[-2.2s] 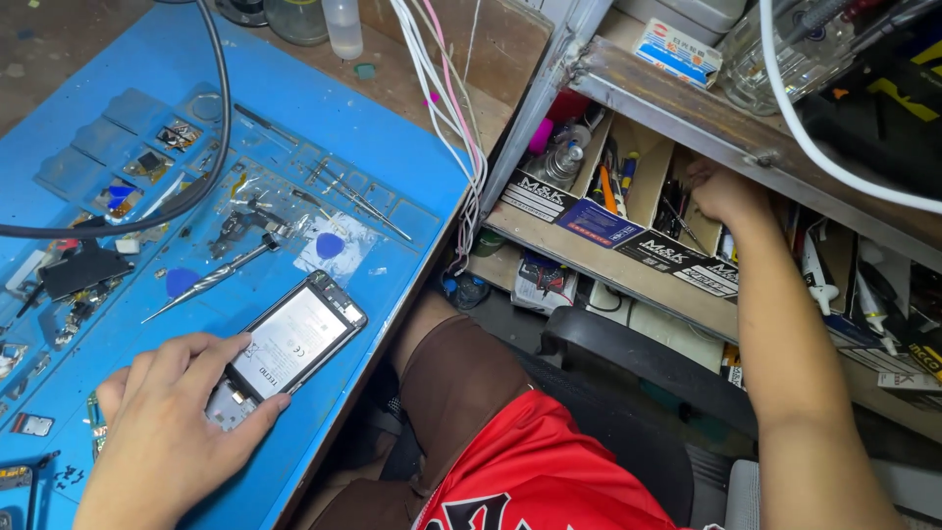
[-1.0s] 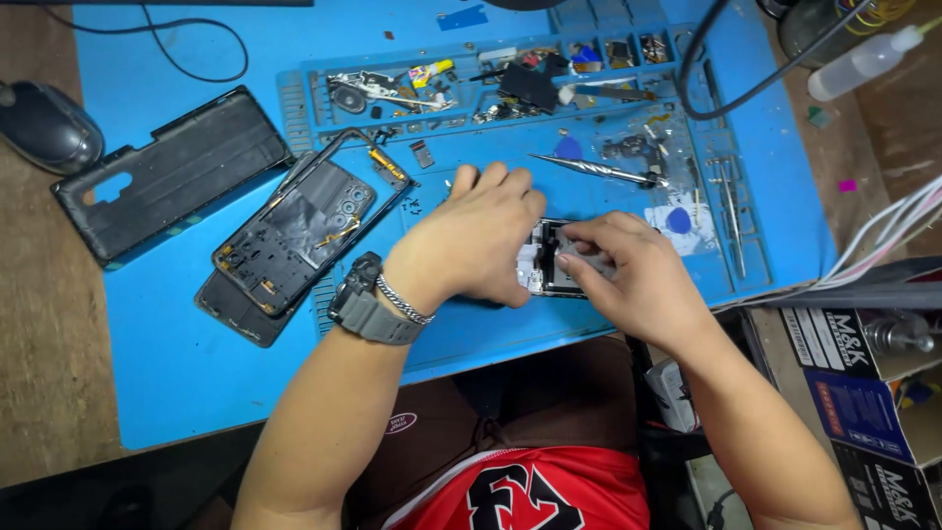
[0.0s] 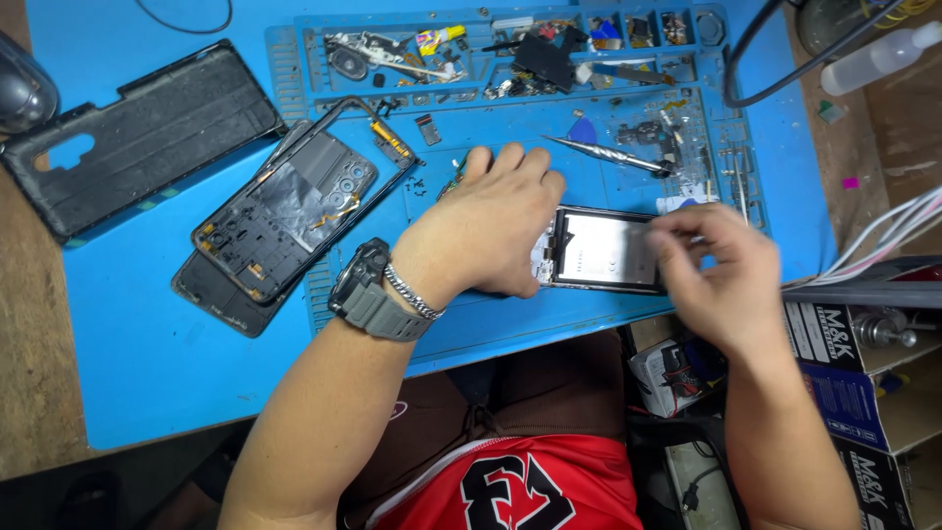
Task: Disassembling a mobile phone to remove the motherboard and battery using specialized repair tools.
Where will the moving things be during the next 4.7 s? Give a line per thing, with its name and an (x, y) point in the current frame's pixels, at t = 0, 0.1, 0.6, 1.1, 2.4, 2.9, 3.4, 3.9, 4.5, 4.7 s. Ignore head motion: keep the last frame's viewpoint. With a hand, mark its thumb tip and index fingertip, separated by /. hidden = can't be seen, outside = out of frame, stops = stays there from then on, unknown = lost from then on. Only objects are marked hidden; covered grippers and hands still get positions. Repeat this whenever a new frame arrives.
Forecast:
opened phone chassis: (596, 249) (598, 248) (601, 254) (610, 256) (618, 260) (635, 222) (639, 194) (627, 197) (636, 196) (636, 202)
flat silver phone battery: (606, 250) (608, 249) (612, 253) (617, 254) (622, 262) (653, 235) (630, 232) (618, 234) (627, 238) (628, 242)
long metal tweezers: (740, 185) (740, 185) (737, 194) (744, 187) (749, 251) (757, 211) (783, 285) (828, 233) (801, 255) (795, 219)
left hand: (531, 293)/(537, 212) (528, 293)/(534, 219) (535, 302)/(536, 217) (545, 304)/(536, 230) (538, 309)/(549, 228) (584, 211)/(615, 132) (638, 153)/(645, 87) (615, 199)/(637, 152) (622, 210)/(646, 162) (623, 215)/(649, 172)
right hand: (659, 237)/(654, 229) (719, 218)/(723, 208) (737, 225)/(751, 210) (750, 218)/(753, 200) (701, 251)/(713, 240) (718, 205)/(727, 198) (735, 261)/(753, 266) (767, 215)/(792, 219) (737, 214)/(744, 222) (732, 199)/(744, 203)

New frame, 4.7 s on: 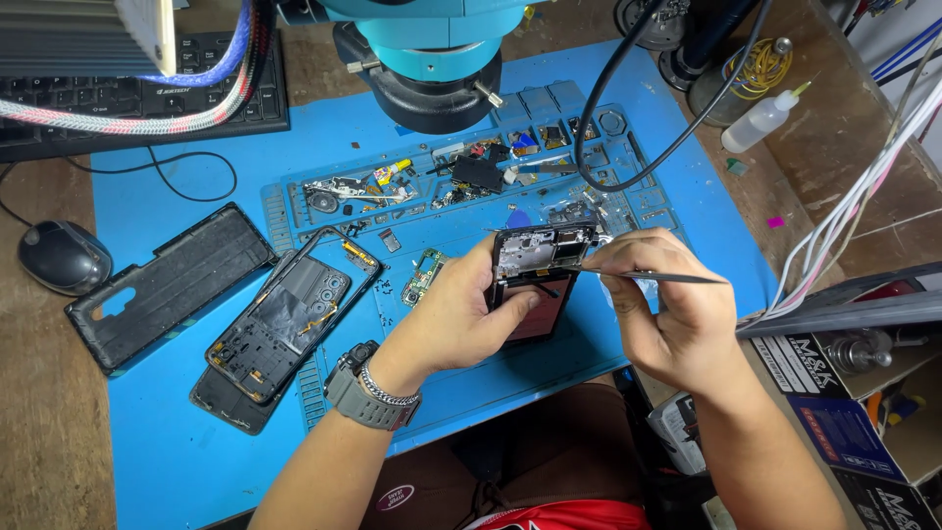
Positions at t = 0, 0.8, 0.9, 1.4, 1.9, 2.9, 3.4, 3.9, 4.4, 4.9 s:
opened phone chassis: (539, 277) (546, 283) (550, 282) (550, 284) (559, 286) (557, 293) (553, 288) (525, 269) stops
flat silver phone battery: (539, 309) (547, 315) (549, 313) (551, 315) (556, 317) (540, 319) (538, 316) (525, 300) stops
long metal tweezers: (648, 275) (660, 249) (669, 248) (664, 237) (675, 266) (684, 262) (682, 283) (707, 336) (635, 356) (630, 356)
left hand: (531, 288)/(543, 252) (532, 296)/(548, 264) (533, 298)/(548, 264) (535, 303)/(546, 274) (539, 304)/(550, 276) (592, 307)/(532, 283) (583, 308)/(532, 273) (556, 283)/(521, 230) (553, 272)/(518, 240) (554, 277)/(518, 243)
right hand: (599, 266)/(605, 269) (622, 257)/(608, 256) (627, 257)/(615, 255) (633, 254)/(622, 252) (630, 271)/(619, 270) (630, 275)/(619, 275) (628, 285)/(622, 278) (655, 302)/(690, 308) (595, 314)/(609, 327) (594, 312)/(608, 325)

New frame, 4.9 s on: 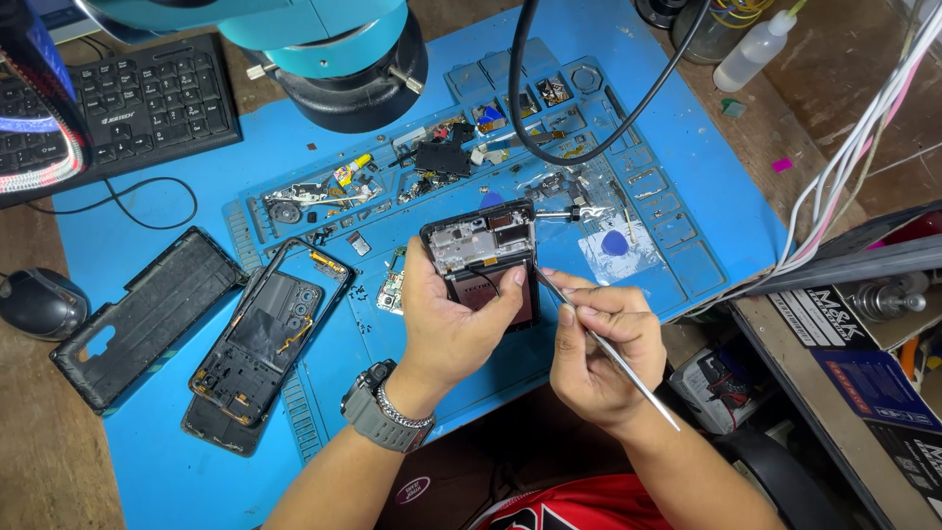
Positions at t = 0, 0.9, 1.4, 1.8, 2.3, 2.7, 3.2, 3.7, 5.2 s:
opened phone chassis: (483, 261) (480, 273) (485, 275) (490, 278) (496, 287) (491, 289) stops
flat silver phone battery: (487, 294) (484, 300) (484, 304) (489, 309) (494, 316) (490, 319) (491, 325) (486, 318) (484, 320)
long metal tweezers: (606, 347) (612, 358) (637, 328) (650, 325) (660, 317) (646, 356) (652, 337) (648, 335) (629, 343)
left hand: (518, 270)/(474, 238) (522, 279)/(471, 248) (526, 286)/(473, 253) (529, 295)/(475, 260) (544, 308)/(484, 266) (539, 310)/(485, 270) (549, 329)/(485, 276) (538, 322)/(475, 257) (531, 323)/(477, 261)
right hand: (564, 303)/(579, 315) (557, 305)/(567, 318) (571, 300)/(587, 310) (578, 306)/(594, 312) (591, 315)/(609, 315) (571, 327)/(588, 336) (592, 336)/(613, 337) (584, 335)/(601, 334) (562, 348)/(578, 347)

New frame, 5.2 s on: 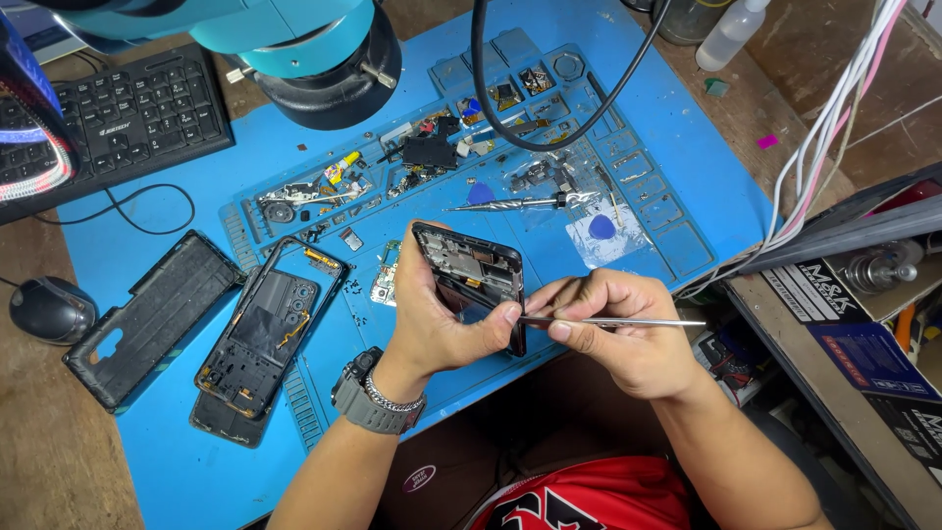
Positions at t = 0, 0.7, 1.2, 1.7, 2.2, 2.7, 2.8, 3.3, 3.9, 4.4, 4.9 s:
opened phone chassis: (475, 281) (464, 275) (476, 280) (469, 273) (451, 265) (449, 266) (449, 267) (455, 256) (453, 247) (445, 253) (465, 257)
flat silver phone battery: (469, 305) (461, 298) (467, 301) (460, 294) (445, 285) (445, 280) (445, 279) (449, 277) (448, 274) (440, 267) (458, 279)
long metal tweezers: (612, 321) (590, 368) (606, 325) (601, 322) (571, 390) (571, 356) (571, 356) (548, 381) (535, 365) (627, 219) (606, 238)
left hand: (514, 305)/(461, 248) (507, 289)/(455, 241) (513, 298)/(464, 235) (504, 296)/(457, 230) (479, 276)/(445, 215) (463, 281)/(447, 200) (465, 283)/(448, 202) (484, 276)/(439, 216) (470, 285)/(446, 197) (449, 274)/(418, 188) (470, 298)/(445, 188)
right hand: (548, 328)/(563, 327) (537, 340)/(554, 350) (543, 327)/(557, 327) (540, 326)/(553, 322) (521, 354)/(533, 362) (521, 352)/(536, 355) (520, 351)/(536, 356) (503, 344)/(514, 351) (495, 338)/(501, 337) (631, 247)/(643, 237) (480, 344)/(465, 276)

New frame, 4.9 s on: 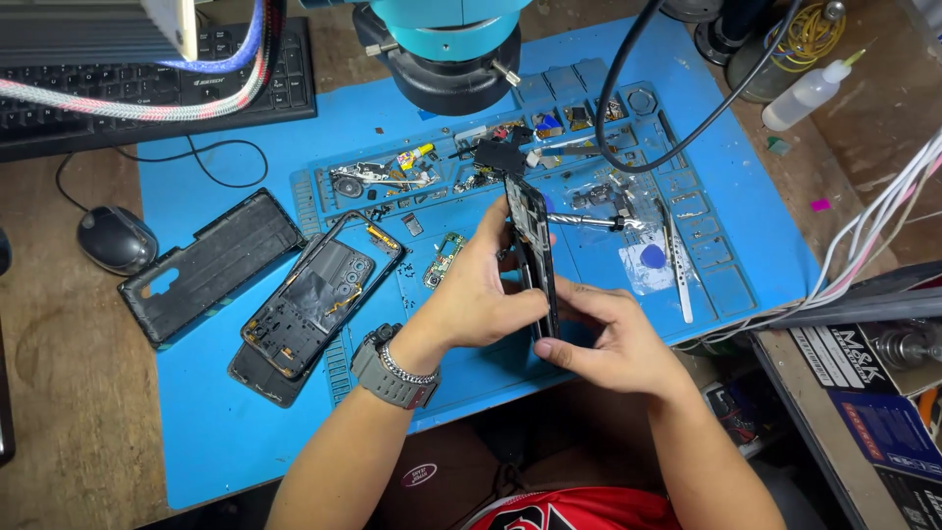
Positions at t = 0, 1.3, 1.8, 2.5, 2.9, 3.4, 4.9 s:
left hand: (538, 296)/(525, 190) (527, 300)/(517, 200) (526, 304)/(520, 203) (521, 305)/(515, 199) (524, 306)/(512, 199) (522, 301)/(510, 196) (513, 291)/(522, 174)
right hand: (532, 344)/(530, 276) (538, 342)/(526, 292) (540, 342)/(528, 291) (547, 339)/(532, 291) (551, 340)/(536, 293) (550, 336)/(536, 291) (560, 326)/(546, 294)

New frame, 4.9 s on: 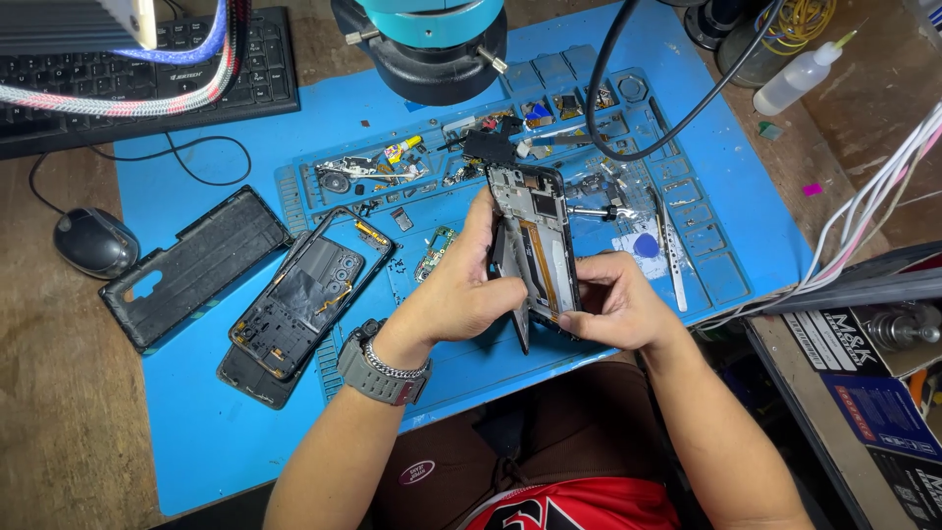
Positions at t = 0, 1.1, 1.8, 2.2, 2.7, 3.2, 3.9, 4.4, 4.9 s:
opened phone chassis: (537, 247) (553, 239) (562, 237) (621, 237) (618, 228) (638, 207) (596, 302) (553, 301) (561, 320)
flat silver phone battery: (509, 274) (514, 276) (512, 274) (549, 260) (543, 247) (523, 245) (455, 205) (463, 213) (507, 233)
left hand: (508, 284)/(514, 165) (511, 290)/(522, 162) (515, 283)/(523, 165) (564, 268)/(553, 232) (553, 249)/(549, 264) (547, 245)/(558, 239) (471, 198)/(456, 176) (481, 203)/(471, 175) (520, 234)/(509, 217)
right hand: (556, 318)/(541, 287) (569, 303)/(565, 290) (565, 278)/(570, 270) (586, 257)/(579, 257) (594, 251)/(587, 239) (616, 230)/(610, 213) (597, 332)/(587, 289) (560, 305)/(575, 261) (541, 239)/(548, 234)

